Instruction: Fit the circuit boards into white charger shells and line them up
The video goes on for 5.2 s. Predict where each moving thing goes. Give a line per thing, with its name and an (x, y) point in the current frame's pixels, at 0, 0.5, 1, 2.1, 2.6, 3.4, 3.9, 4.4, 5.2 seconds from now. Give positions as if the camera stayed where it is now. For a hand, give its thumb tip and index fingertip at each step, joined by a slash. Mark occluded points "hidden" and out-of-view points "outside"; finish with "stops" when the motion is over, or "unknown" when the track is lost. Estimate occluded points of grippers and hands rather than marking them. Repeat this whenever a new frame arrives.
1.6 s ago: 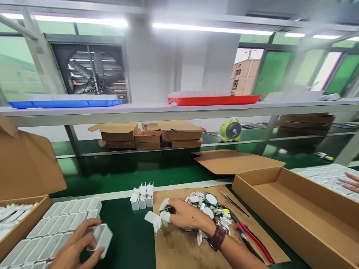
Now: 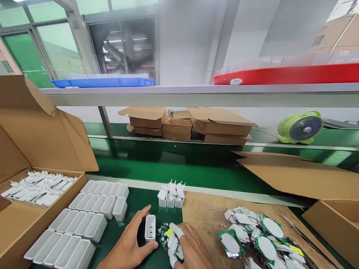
white charger shell: (150, 228) (151, 225) (153, 223) (154, 231) (153, 232) (161, 240) (160, 240) (165, 244) (161, 233)
green circuit board with plug cap: (166, 234) (166, 228) (167, 222) (163, 233) (161, 232) (162, 236) hidden hidden hidden

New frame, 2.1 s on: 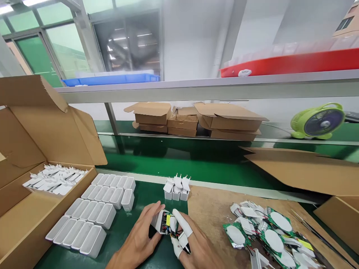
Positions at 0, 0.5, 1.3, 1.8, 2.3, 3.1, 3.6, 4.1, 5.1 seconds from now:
white charger shell: (161, 222) (160, 222) (168, 230) (166, 230) (172, 233) (168, 224) (167, 225) (171, 225) (161, 197)
green circuit board with plug cap: (236, 235) (236, 235) (236, 235) (236, 235) (236, 235) (236, 235) (236, 235) (236, 235) (242, 250)
left hand: (157, 227)/(161, 204) (158, 228)/(161, 204) (166, 236)/(164, 207) (163, 222)/(163, 218) (169, 232)/(177, 225) (148, 209)/(150, 194) (161, 226)/(167, 213) (169, 239)/(163, 207) (142, 202)/(145, 190)
right hand: (186, 245)/(174, 211) (183, 244)/(173, 211) (176, 232)/(169, 215) (180, 244)/(167, 232) (183, 242)/(169, 233) (186, 241)/(166, 225) (176, 238)/(166, 223) (178, 219)/(168, 216) (237, 244)/(227, 227)

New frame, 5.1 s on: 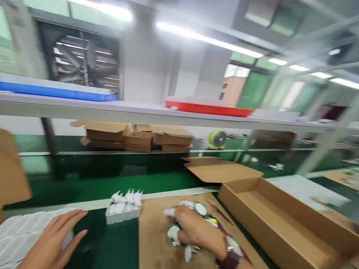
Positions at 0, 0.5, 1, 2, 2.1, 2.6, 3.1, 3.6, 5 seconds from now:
white charger shell: (111, 214) (112, 216) (112, 211) (111, 203) stops
white charger shell: hidden hidden hidden (98, 244) (109, 244) (111, 236) (111, 236) (111, 237) hidden
green circuit board with plug cap: (174, 234) (175, 230) (154, 233) (140, 230) (135, 224) (121, 232) (121, 232) (120, 232) hidden
left hand: (85, 227)/(90, 211) (118, 202)/(126, 196) (122, 203)/(128, 187) (90, 253)/(92, 255) (107, 262)/(110, 253) (110, 249)/(109, 218) stops
right hand: (173, 232)/(168, 220) (175, 246)/(175, 236) (159, 240)/(159, 238) (150, 237)/(140, 225) (144, 233)/(136, 211) (138, 247)/(126, 222) (139, 244)/(126, 222) (140, 247)/(125, 222) unknown

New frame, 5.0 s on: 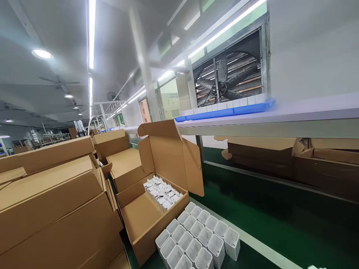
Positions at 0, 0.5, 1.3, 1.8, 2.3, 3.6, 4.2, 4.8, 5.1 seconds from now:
white charger with plug cap: outside outside outside outside outside outside (284, 233) stops
white charger shell: outside outside outside outside outside (337, 264) (299, 251) stops
white charger shell: hidden hidden hidden hidden hidden (323, 255) (282, 241) stops
white charger shell: (232, 244) (232, 244) (232, 244) (232, 244) (232, 244) (232, 244) (235, 268) outside outside

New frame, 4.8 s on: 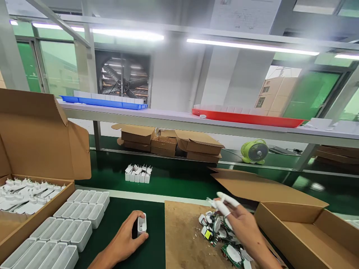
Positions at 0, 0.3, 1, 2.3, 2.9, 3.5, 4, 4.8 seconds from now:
white charger shell: (142, 224) (136, 224) (134, 225) (141, 226) (140, 227) (141, 230) (145, 231) (142, 234)
green circuit board with plug cap: (177, 225) (161, 223) (152, 216) (149, 221) (147, 223) (148, 225) (147, 232) hidden
left hand: (144, 233)/(145, 221) (138, 232)/(138, 209) (136, 232)/(137, 208) (138, 236)/(140, 209) (138, 234)/(142, 210) (141, 238)/(143, 211) (143, 230)/(144, 211) (136, 216)/(141, 208)

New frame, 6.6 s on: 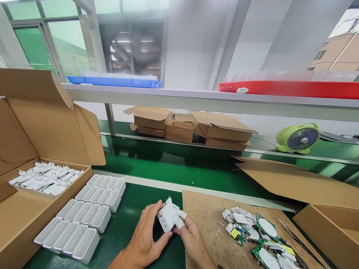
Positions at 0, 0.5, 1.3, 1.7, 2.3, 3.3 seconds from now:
white charger shell: (167, 217) (171, 209) (175, 198) (179, 204) (179, 207) (184, 203)

